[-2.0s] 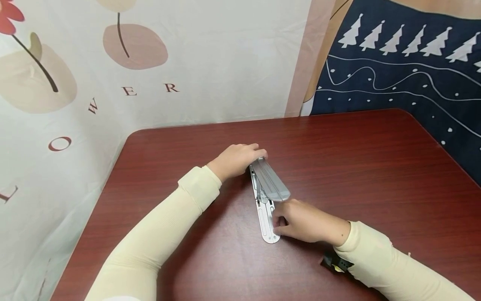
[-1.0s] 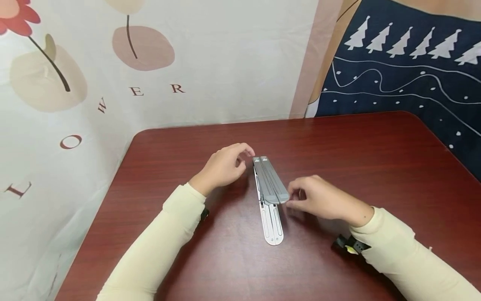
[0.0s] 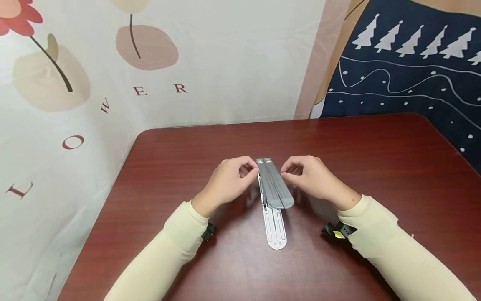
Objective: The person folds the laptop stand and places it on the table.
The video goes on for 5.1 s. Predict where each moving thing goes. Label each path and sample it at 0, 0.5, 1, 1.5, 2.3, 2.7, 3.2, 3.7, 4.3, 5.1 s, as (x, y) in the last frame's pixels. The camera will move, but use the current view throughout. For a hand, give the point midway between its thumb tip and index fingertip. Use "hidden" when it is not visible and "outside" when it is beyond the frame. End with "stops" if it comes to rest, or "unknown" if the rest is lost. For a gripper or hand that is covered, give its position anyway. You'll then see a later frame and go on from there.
left hand: (251, 172) (253, 179) stops

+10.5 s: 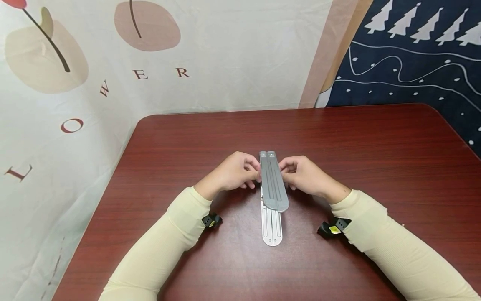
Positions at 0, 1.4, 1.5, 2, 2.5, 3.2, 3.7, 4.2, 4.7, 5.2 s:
silver folding laptop stand: (274, 195) (273, 198) (273, 198) (273, 200) (272, 201) (271, 201) stops
left hand: (254, 176) (253, 178) (253, 178) (254, 180) (253, 181) (253, 184) (252, 187) (251, 189) stops
right hand: (272, 176) (272, 180) (272, 181) (271, 183) (271, 184) (271, 186) (272, 189) (273, 192) stops

